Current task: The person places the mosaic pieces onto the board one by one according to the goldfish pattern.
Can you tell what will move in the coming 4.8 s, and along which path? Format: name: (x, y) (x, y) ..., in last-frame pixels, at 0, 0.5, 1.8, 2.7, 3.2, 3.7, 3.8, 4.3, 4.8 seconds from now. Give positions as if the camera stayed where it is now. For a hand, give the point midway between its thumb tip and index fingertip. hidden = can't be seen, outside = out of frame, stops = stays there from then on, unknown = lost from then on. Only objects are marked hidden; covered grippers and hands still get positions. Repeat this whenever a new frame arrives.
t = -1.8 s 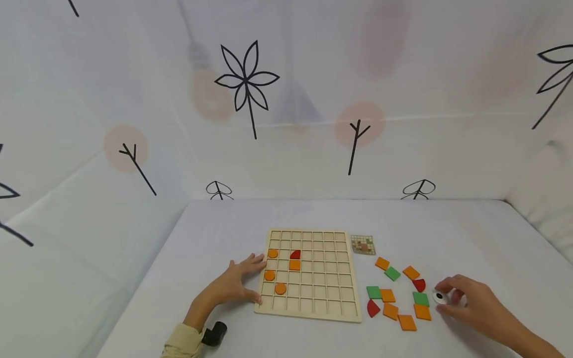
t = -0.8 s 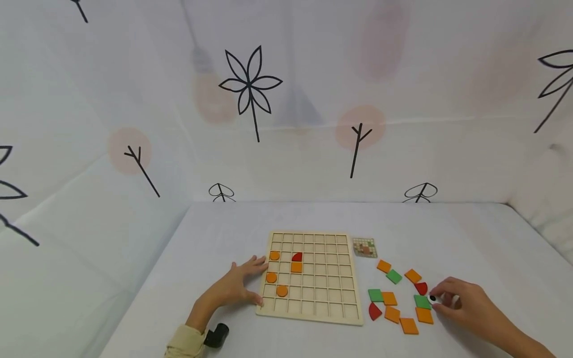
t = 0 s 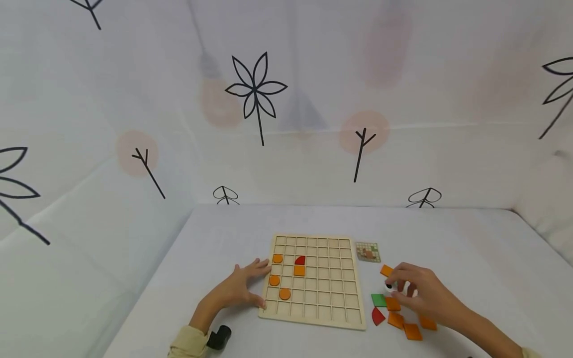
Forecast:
white round eye piece: (390, 287) (355, 285) (311, 284) (299, 281) stops
right hand: (396, 292) (362, 290) (317, 288) (304, 286) (306, 286) (328, 285) (335, 286) (366, 300) (380, 323)

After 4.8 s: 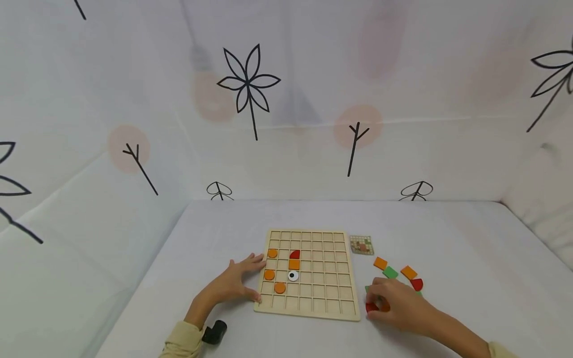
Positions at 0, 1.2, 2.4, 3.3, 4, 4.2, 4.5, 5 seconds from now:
red quarter-circle piece: (371, 308) (365, 307) (335, 291) (297, 289) stops
right hand: (374, 314) (371, 314) (344, 296) (303, 293) (297, 292) (297, 292) (306, 293) (339, 292)

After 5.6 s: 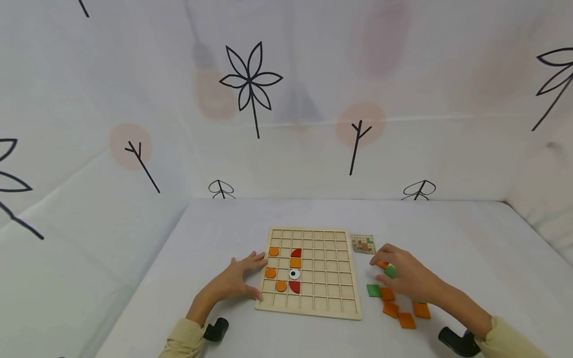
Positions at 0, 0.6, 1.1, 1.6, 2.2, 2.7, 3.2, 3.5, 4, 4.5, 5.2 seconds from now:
orange square piece: (382, 265) (382, 263) (381, 263) (370, 265) (351, 274) (336, 281) (322, 286) (313, 289) (306, 288) stops
right hand: (381, 275) (387, 267) (386, 267) (376, 268) (356, 276) (340, 284) (326, 289) (317, 291) (311, 293) (332, 294) (375, 296)

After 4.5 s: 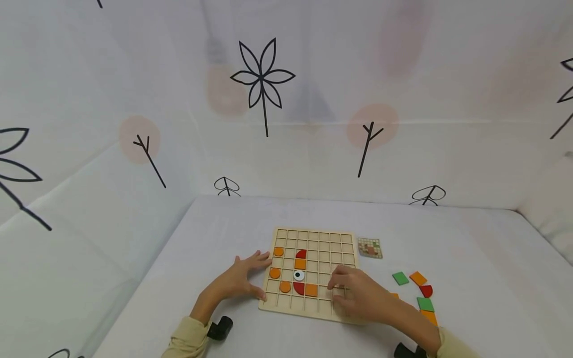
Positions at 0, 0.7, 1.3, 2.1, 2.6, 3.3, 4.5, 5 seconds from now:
orange square piece: (396, 315) (396, 315) (396, 316) (392, 312) (369, 303) (336, 294) (325, 293) (325, 293)
right hand: (338, 298) (382, 301) (401, 325) (397, 318) (377, 308) (342, 298) (361, 302) (397, 312)

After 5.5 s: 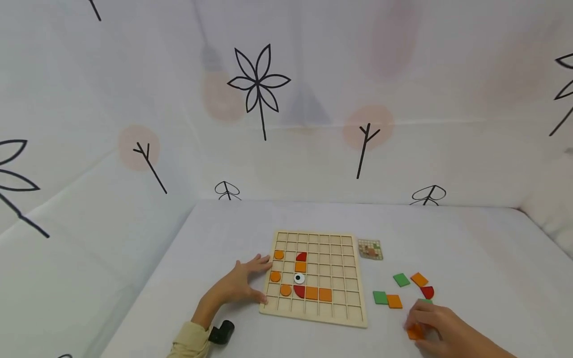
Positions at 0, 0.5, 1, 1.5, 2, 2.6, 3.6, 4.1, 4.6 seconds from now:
orange square piece: (415, 331) (408, 329) (385, 310) (358, 296) (338, 288) (322, 282) (313, 281) stops
right hand: (416, 340) (411, 336) (390, 315) (364, 301) (343, 293) (327, 285) (317, 285) (332, 284) (361, 286)

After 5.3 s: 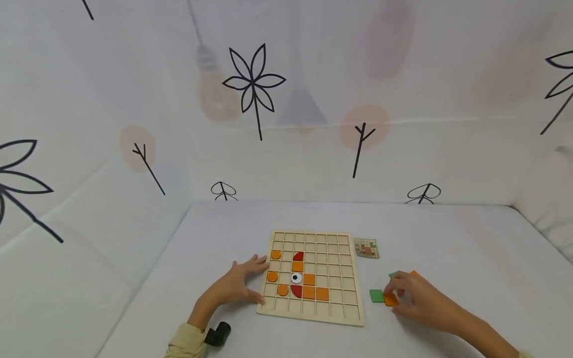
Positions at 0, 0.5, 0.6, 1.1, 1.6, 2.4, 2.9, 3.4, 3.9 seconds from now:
orange square piece: (390, 299) (389, 313) (388, 312) (383, 305) (344, 285) (322, 282) stops
right hand: (396, 306) (394, 304) (392, 309) (389, 309) (352, 287) (328, 285) (357, 277) (395, 280) (417, 282)

